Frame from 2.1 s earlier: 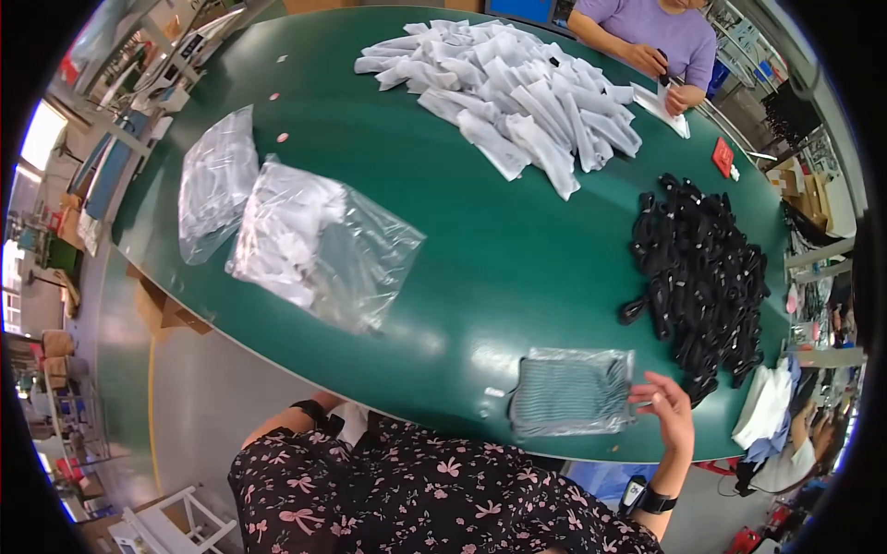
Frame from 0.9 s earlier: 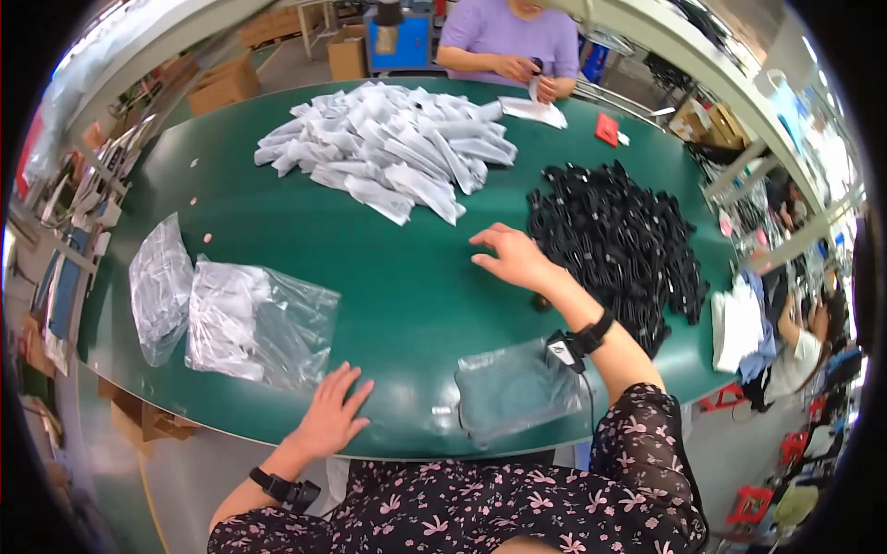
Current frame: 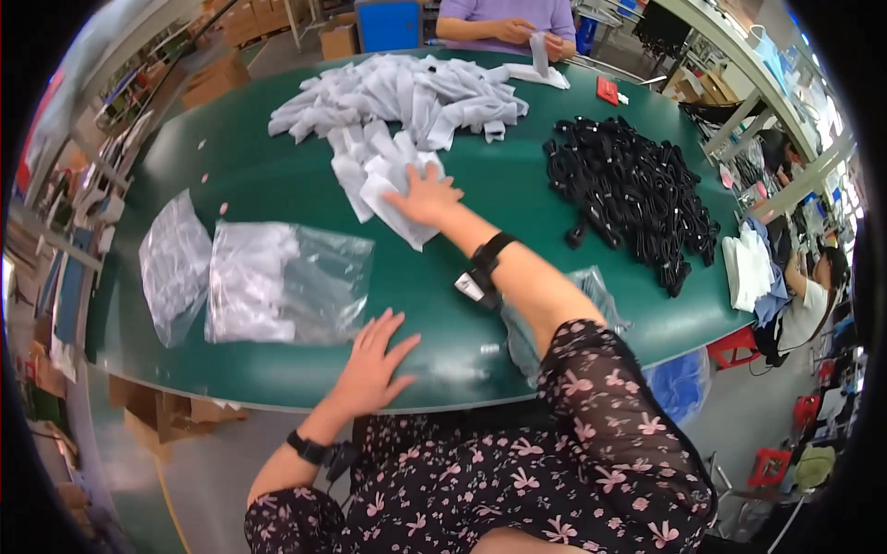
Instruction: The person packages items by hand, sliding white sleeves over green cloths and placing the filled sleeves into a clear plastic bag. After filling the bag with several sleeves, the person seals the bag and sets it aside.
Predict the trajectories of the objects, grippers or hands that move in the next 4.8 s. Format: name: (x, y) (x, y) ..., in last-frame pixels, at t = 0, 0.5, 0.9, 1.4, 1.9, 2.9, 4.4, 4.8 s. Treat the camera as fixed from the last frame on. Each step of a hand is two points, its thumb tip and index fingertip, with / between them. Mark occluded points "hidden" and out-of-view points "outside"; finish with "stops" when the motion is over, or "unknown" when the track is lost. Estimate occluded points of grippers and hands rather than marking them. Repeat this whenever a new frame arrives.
bunch of white sleeves: (398, 198) (407, 207) (412, 213) (402, 209) (414, 234) (427, 313) (444, 344) (441, 332)
left hand: (414, 380)/(419, 338) (425, 378)/(428, 337) (428, 357)/(424, 315) (437, 339)/(419, 321) (431, 359)/(424, 340) (428, 351)/(421, 335) (448, 374)/(433, 329) (439, 361)/(425, 317)
right hand: (392, 195)/(419, 163) (466, 198)/(442, 185) (472, 215)/(470, 211) (444, 206)/(427, 196) (456, 208)/(458, 191) (460, 311)/(454, 294) (400, 233)/(389, 229) (466, 298)/(463, 292)

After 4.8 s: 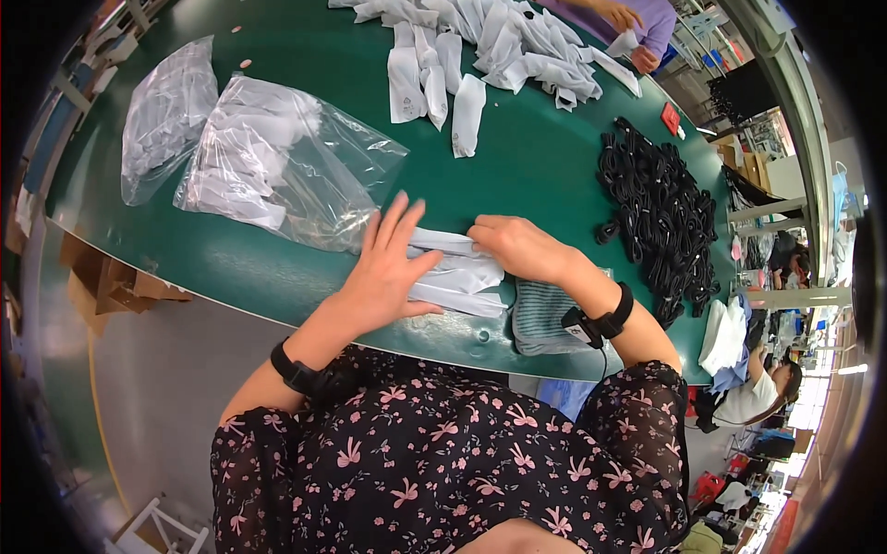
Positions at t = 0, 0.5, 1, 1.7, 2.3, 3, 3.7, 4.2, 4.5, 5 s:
clear plastic bag of white sleeves: (284, 162) (284, 162) (284, 162) (284, 162) (271, 158) (244, 177) (256, 183) (268, 174) (262, 167) (258, 166)
bunch of white sleeves: (450, 274) (456, 279) (455, 262) (444, 249) (445, 209) (362, 163) (413, 224) (422, 259) (388, 259) (385, 266)
left hand: (430, 304)/(435, 251) (435, 317)/(442, 245) (437, 303)/(441, 234) (440, 278)/(443, 211) (339, 212)/(324, 202) (246, 236)/(237, 256) (338, 263)/(318, 238) (331, 236)/(333, 213) (309, 202)/(301, 173) (302, 202)/(278, 171)
right hand: (480, 246)/(478, 238) (482, 116)/(465, 103) (477, 225)/(481, 215) (448, 276)/(441, 210) (448, 239)/(449, 183) (347, 186)/(352, 164) (437, 257)/(393, 226) (440, 293)/(402, 237) (407, 294)/(374, 230) (402, 298)/(372, 239)

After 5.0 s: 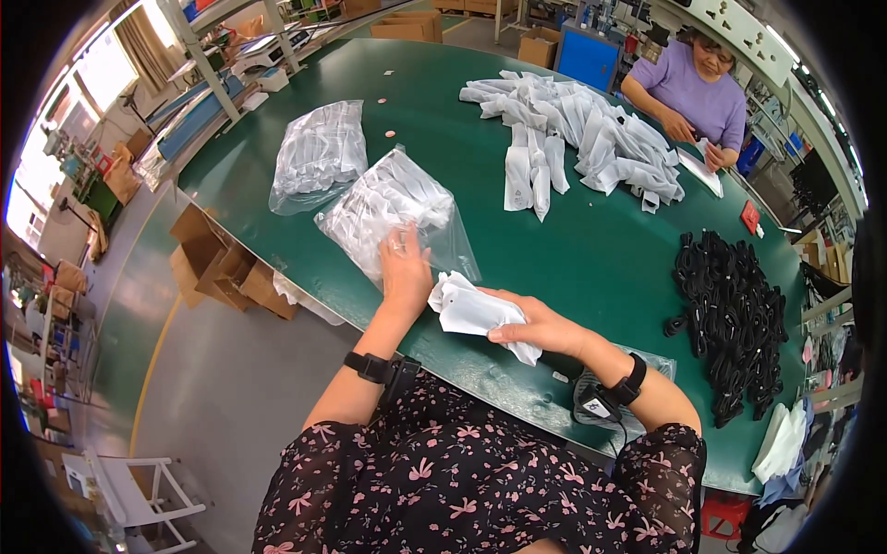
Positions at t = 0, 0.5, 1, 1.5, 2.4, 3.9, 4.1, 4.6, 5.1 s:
clear plastic bag of white sleeves: (395, 217) (395, 218) (395, 215) (392, 212) (371, 213) (401, 227) stops
bunch of white sleeves: (481, 313) (482, 311) (483, 307) (464, 297) (408, 226) (382, 229) (374, 231) (377, 228) (390, 230)
left hand: (424, 255)/(411, 226) (398, 242)/(393, 219) (389, 221)/(383, 218) (395, 268)/(388, 258) (433, 259)/(426, 257) (351, 208)/(348, 187) (342, 207)/(345, 188) (346, 208)/(350, 191) (360, 187)/(366, 184)
right hand: (488, 337)/(475, 293) (488, 334)/(476, 296) (489, 330)/(476, 294) (469, 317)/(455, 286) (414, 246)/(408, 240) (380, 256)/(388, 213) (378, 264)/(393, 233) (376, 259)/(396, 236) (406, 233)/(410, 227)

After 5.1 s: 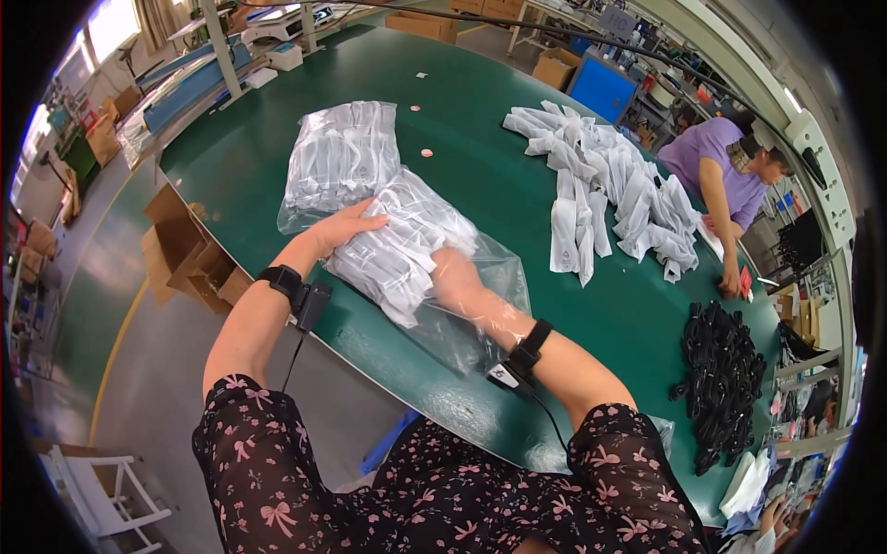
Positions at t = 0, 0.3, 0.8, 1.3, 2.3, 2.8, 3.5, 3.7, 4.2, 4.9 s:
bunch of white sleeves: (578, 231) (578, 231) (578, 231) (578, 231) (578, 231) (563, 264) (585, 300) (589, 308) (575, 325) (556, 362)
left hand: (391, 218)/(387, 209) (385, 203)/(381, 194) (382, 204)/(384, 201) (350, 238)/(354, 210) (323, 249)/(323, 226) (492, 388)/(513, 372) (537, 387)/(548, 373) (548, 390)/(559, 376) (547, 350)/(559, 334) (531, 402)/(549, 386)
right hand: (430, 274)/(433, 266) (459, 263)/(463, 255) (446, 275)/(461, 272) (371, 307)/(377, 297) (548, 300)/(548, 295) (544, 266)/(538, 243) (553, 241)/(551, 243) (548, 251)/(540, 259) (566, 303)/(574, 298) (531, 324)/(535, 306)

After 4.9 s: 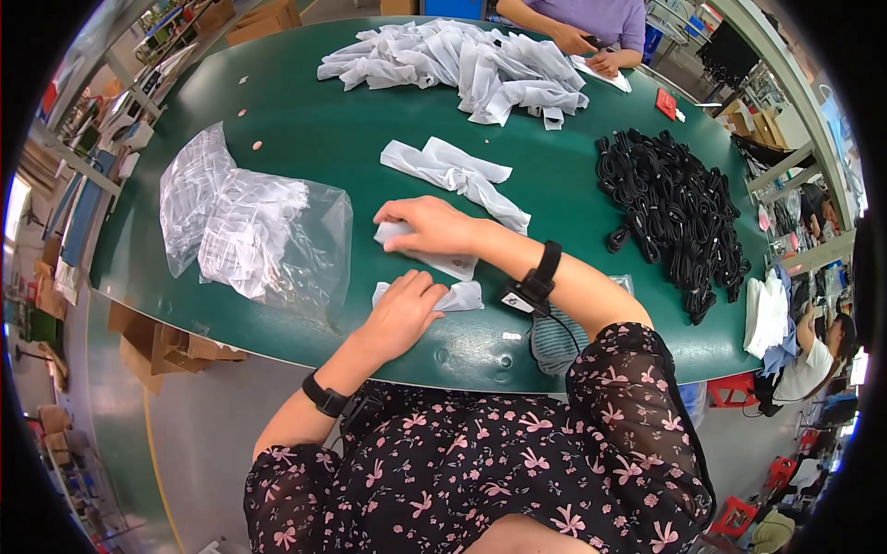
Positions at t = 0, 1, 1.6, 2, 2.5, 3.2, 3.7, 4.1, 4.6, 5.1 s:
bunch of white sleeves: (437, 266) (441, 294) (444, 299) (441, 295) (446, 285) (448, 279) (447, 281) (446, 279) stops
left hand: (438, 316)/(446, 293) (437, 316)/(446, 290) (441, 320)/(457, 287) (444, 317)/(450, 281) (442, 321)/(443, 276) (438, 320)/(443, 266) (439, 315)/(447, 256) (436, 312)/(455, 265) stops
right hand: (391, 241)/(392, 221) (475, 200)/(486, 182) (411, 197)/(411, 215) (453, 268)/(457, 242) (445, 183)/(448, 173) (477, 173)/(487, 166) (458, 224)/(454, 209) (404, 235)/(392, 232) (417, 229)/(404, 225) (421, 226)/(414, 221)

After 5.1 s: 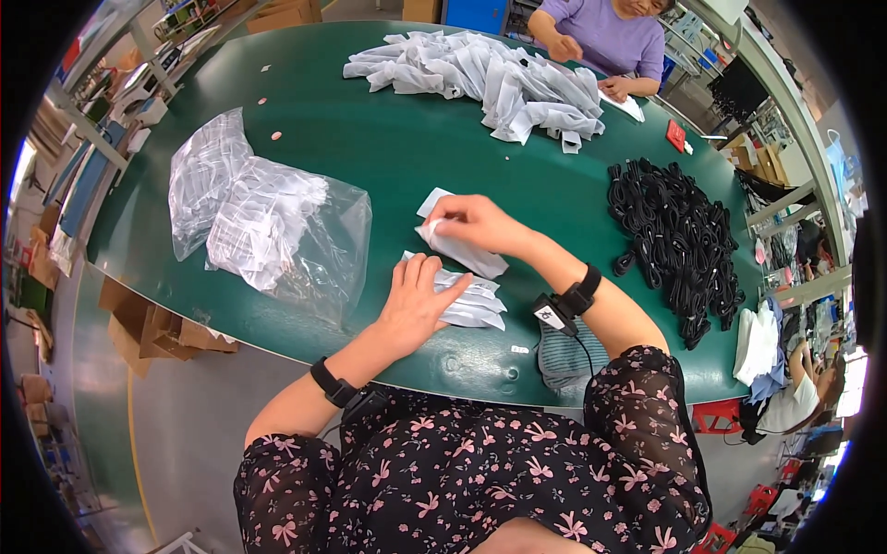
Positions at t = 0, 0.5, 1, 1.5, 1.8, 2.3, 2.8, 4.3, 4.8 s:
bunch of white sleeves: (457, 284) (457, 284) (461, 288) (465, 282) (462, 282) (448, 267) (475, 256) (341, 230) (341, 230)
left hand: (443, 320)/(471, 278) (448, 326)/(465, 279) (450, 318)/(457, 275) (455, 314)/(463, 257) (459, 314)/(458, 251) (411, 276)/(384, 243) (431, 272)/(427, 246) (384, 324)/(382, 312) (387, 327)/(389, 319)
right hand: (438, 234)/(431, 229) (420, 234)/(420, 220) (476, 277)/(479, 258) (475, 251)/(476, 234) (474, 309)/(466, 251) (474, 301)/(467, 242) (497, 294)/(500, 233) (421, 210)/(416, 175) (569, 104)/(584, 93)

